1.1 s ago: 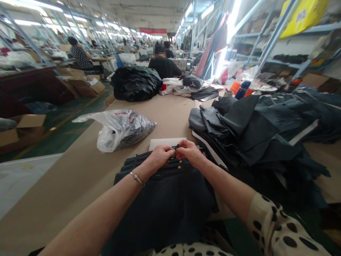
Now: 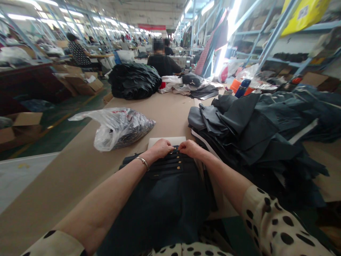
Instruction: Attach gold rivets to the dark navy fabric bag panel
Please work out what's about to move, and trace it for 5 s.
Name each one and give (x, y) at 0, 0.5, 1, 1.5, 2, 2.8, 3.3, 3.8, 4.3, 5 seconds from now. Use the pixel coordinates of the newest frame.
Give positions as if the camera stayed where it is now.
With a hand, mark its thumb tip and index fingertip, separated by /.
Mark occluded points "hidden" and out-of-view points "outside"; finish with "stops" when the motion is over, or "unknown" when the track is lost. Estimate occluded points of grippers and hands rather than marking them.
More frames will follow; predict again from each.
small gold rivet: hidden hidden (170, 146) (175, 150) (176, 153) (175, 153) hidden hidden hidden (176, 153)
small gold rivet: hidden hidden hidden hidden hidden hidden (170, 150) (171, 150) (177, 155) (177, 158)
left hand: (173, 149)/(171, 153) (169, 150)/(167, 152) (172, 142)/(171, 149) (174, 149)/(171, 154) (173, 154)/(170, 159) (172, 155)/(170, 159) (168, 145)/(169, 152) (171, 142)/(172, 152) (183, 153)/(175, 161) (175, 158)/(172, 164)
right hand: (181, 151)/(178, 152) (181, 152)/(178, 152) (168, 151)/(170, 151) (177, 150)/(177, 153) (180, 155)/(176, 156) (182, 156)/(179, 158) (172, 157)/(171, 154) (176, 151)/(178, 151) (181, 157)/(177, 158) (183, 162)/(180, 162)

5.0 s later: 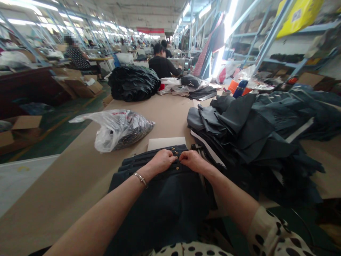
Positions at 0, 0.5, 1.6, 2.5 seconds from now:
right hand: (183, 162)/(180, 162) (181, 158)/(178, 159) (178, 166)/(175, 165) (182, 167)/(178, 168)

